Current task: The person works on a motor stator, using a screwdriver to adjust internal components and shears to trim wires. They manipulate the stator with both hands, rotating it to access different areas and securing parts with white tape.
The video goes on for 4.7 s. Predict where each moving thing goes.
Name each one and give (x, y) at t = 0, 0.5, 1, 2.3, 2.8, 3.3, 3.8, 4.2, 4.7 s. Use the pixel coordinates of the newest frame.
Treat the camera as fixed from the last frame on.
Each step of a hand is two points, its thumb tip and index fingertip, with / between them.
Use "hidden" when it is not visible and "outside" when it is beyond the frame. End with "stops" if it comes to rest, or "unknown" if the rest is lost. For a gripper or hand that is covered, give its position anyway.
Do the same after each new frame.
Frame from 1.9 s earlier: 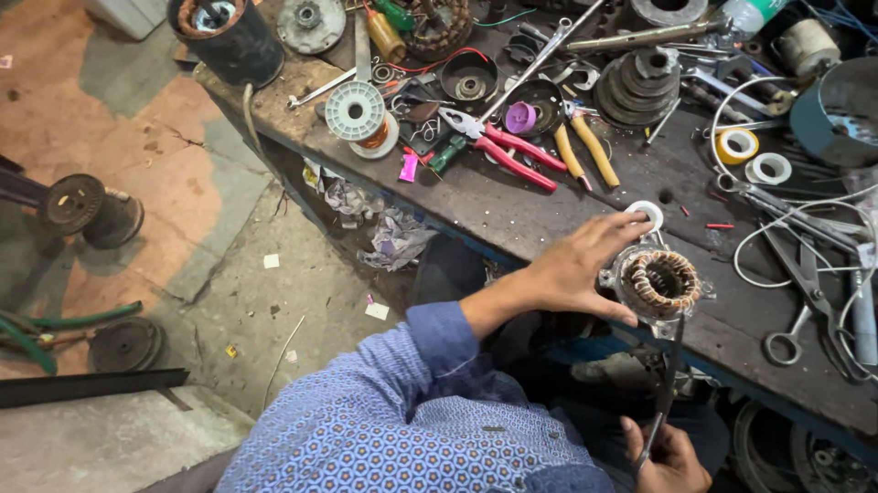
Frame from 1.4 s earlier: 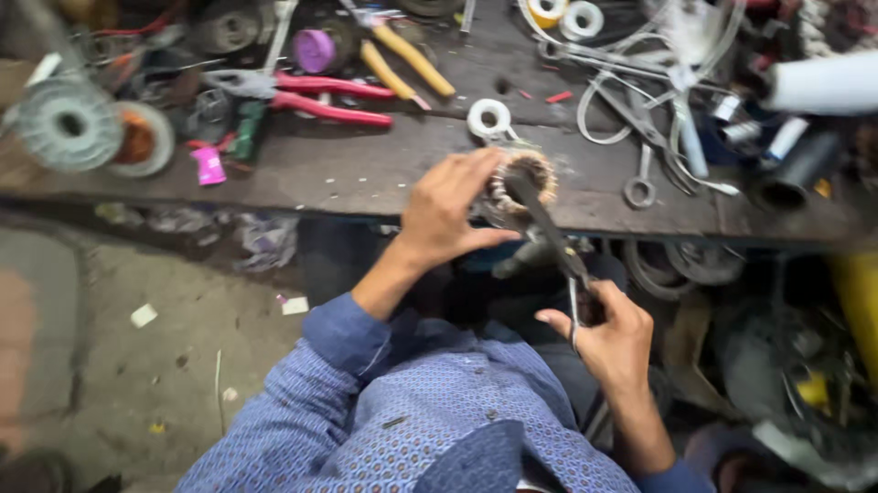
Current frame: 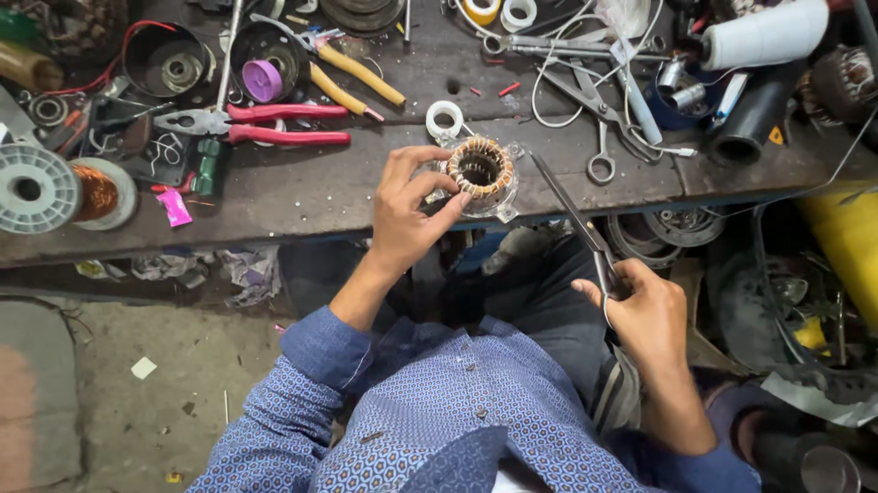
large metal shears: (593, 240) (575, 181) (571, 174) (566, 180) (559, 183) (562, 180) (564, 180) (564, 185) (565, 178)
left hand: (464, 198)/(451, 189) (410, 187)/(407, 188) (458, 197)/(450, 189) (446, 197)/(439, 192) (438, 189)/(429, 187) (436, 195)/(434, 195) (442, 269)/(442, 253) outside/(374, 468) (446, 205)/(432, 199)
right hand: (575, 284)/(613, 272) (569, 225)/(609, 197) (565, 223)/(603, 194) (589, 216)/(593, 197) (570, 224)/(588, 198) stops

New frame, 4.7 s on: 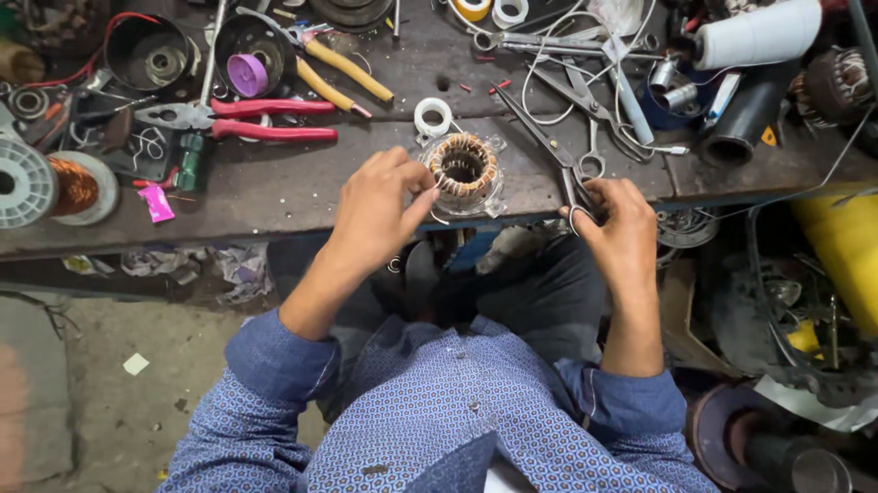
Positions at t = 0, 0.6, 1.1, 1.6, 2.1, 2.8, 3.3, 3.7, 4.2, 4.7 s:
large metal shears: (562, 166) (558, 168) (560, 167) (560, 166) (560, 171) (559, 162) (562, 166) (564, 164) (559, 169) (547, 133)
left hand: (437, 194)/(423, 187) (422, 185)/(419, 177) (429, 176)/(417, 174) (426, 168)/(422, 160) (443, 151)/(444, 110) (430, 180)/(417, 178) (436, 174)/(428, 161) (434, 165)/(430, 163) (404, 192)/(407, 167) (385, 189)/(347, 115)
right hand: (565, 209)/(589, 183) (563, 212)/(585, 185) (563, 210)/(586, 186) (562, 211)/(586, 187) (566, 214)/(589, 190) (563, 213)/(586, 188) (564, 213)/(588, 189) (565, 214)/(587, 191) (574, 219)/(584, 187) (522, 208)/(542, 178)

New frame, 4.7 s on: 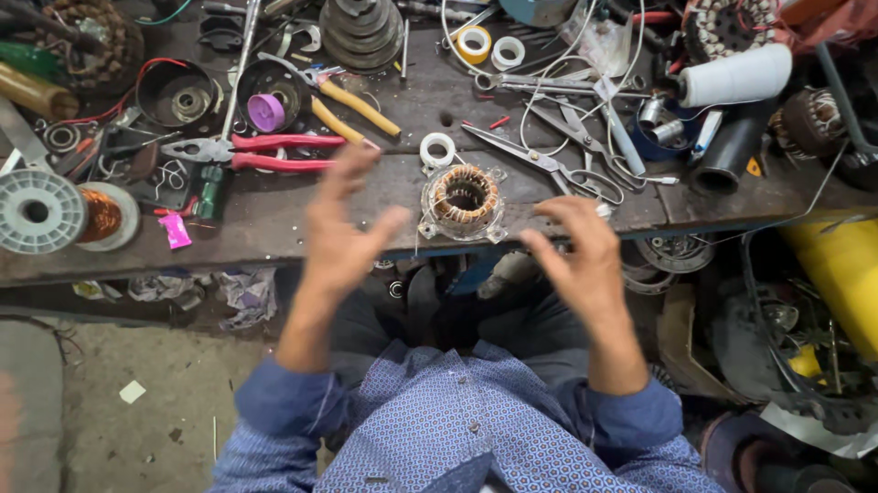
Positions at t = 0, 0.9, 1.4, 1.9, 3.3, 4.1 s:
left hand: (398, 215)/(364, 149) (445, 233)/(427, 199) (448, 207)/(447, 204) (422, 193)/(418, 185) (430, 211)/(424, 211) (435, 211)/(426, 215)
right hand: (525, 232)/(544, 204) (469, 229)/(491, 175) (473, 223)/(486, 193) (479, 219)/(490, 191) (484, 219)/(491, 194) (471, 223)/(485, 191)

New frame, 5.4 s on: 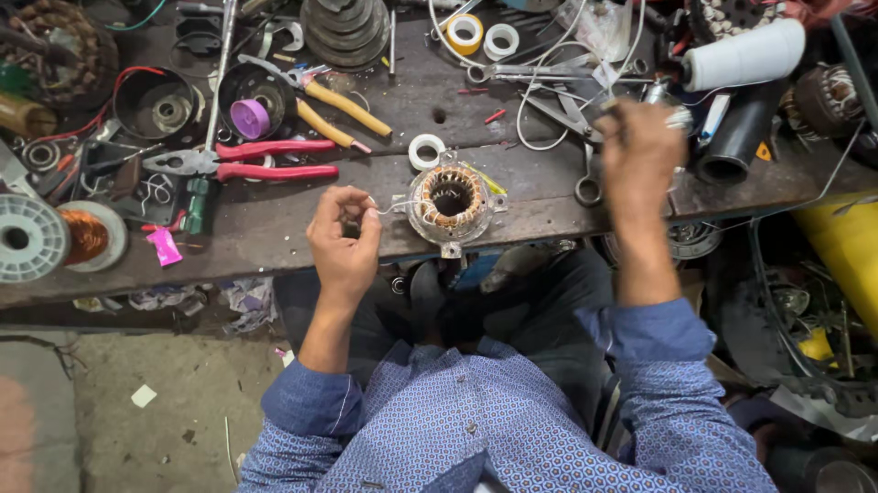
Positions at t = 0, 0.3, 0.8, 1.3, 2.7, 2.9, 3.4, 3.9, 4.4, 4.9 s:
copper-wound motor stator: (450, 203) (448, 205) (436, 210) (437, 205) (494, 256) (489, 260) (468, 247) (442, 206) (432, 198) (426, 201)
large metal shears: (617, 116) (631, 102) (636, 108) stops
white tape roll: (427, 152) (427, 152) (427, 152) (397, 147) (296, 85) stops
left hand: (373, 210)/(365, 199) (379, 209)/(372, 204) (379, 194)/(371, 182) (390, 165)/(391, 150) (453, 295)/(404, 242) (451, 301)/(408, 254) (411, 255)/(411, 240) (407, 204)/(405, 202) (410, 222)/(399, 210) (399, 216)/(400, 218)
right hand: (601, 128)/(611, 114) (632, 121)/(643, 104) (461, 223)/(482, 171) (462, 215)/(487, 181) (527, 305)/(571, 225) (524, 306)/(561, 234) (506, 241)/(511, 205) (474, 200)/(480, 175) (459, 220)/(469, 188) (457, 222)/(463, 194)

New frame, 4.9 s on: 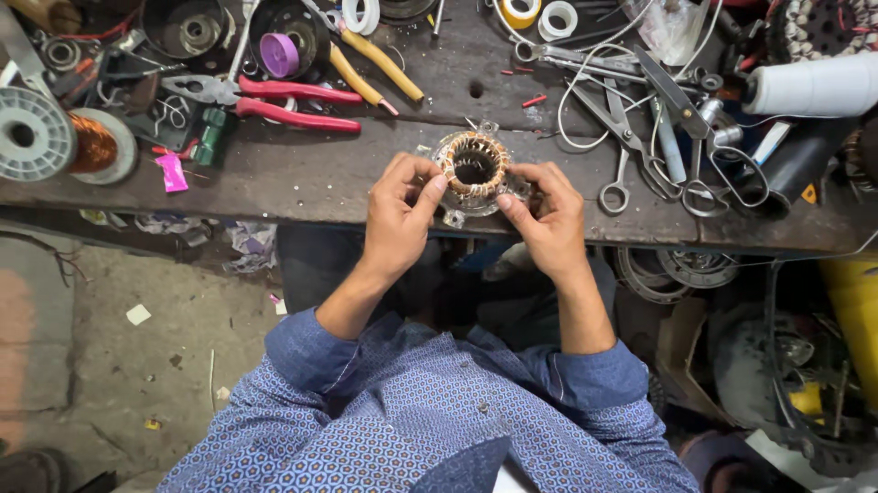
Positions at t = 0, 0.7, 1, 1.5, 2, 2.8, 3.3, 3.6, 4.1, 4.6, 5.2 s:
left hand: (443, 180)/(443, 183) (437, 175)/(433, 171) (443, 183)/(439, 166) (432, 175)/(431, 167) (439, 167)/(442, 176) (440, 179)/(437, 184) (448, 180)/(444, 178) (432, 177)/(433, 174) (427, 170)/(420, 158) (430, 183)/(431, 175) (434, 187)/(433, 184)
right hand: (499, 197)/(510, 170) (463, 219)/(512, 134) (467, 217)/(519, 129) (472, 219)/(521, 133) (489, 196)/(521, 135) (519, 164)/(520, 152) (514, 170)/(517, 152) (510, 173)/(514, 152) (508, 174)/(512, 153) (513, 172)/(515, 152) (515, 170)/(516, 148)

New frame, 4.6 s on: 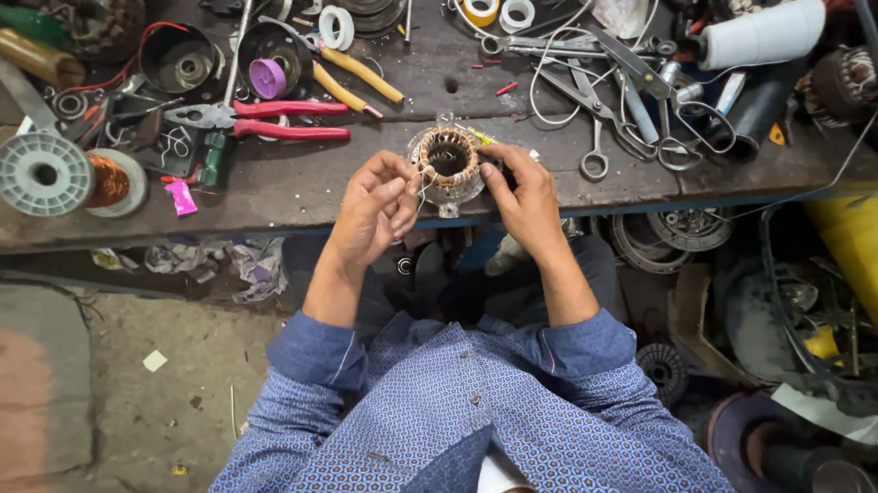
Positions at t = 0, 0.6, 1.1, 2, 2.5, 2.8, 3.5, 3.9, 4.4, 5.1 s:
copper-wound motor stator: (447, 163) (444, 158) (441, 170) (432, 168) (427, 167) (430, 170) (428, 172) (438, 170) (457, 167) (433, 178)
left hand: (406, 186)/(406, 179) (411, 191)/(409, 187) (408, 185)/(414, 186) (393, 166)/(382, 151) (400, 175)/(392, 174) (413, 157)/(408, 155) (367, 160)/(353, 144) (385, 173)/(369, 157) (419, 213)/(371, 132) (391, 184)/(380, 169)
right hand: (484, 167)/(484, 148) (485, 165)/(483, 144) (481, 172)/(480, 152) (474, 178)/(475, 156) (471, 178)/(471, 155) (470, 180)/(469, 157) (429, 192)/(423, 164) (451, 152)/(455, 146) (465, 136)/(470, 134) (595, 140)/(600, 145)

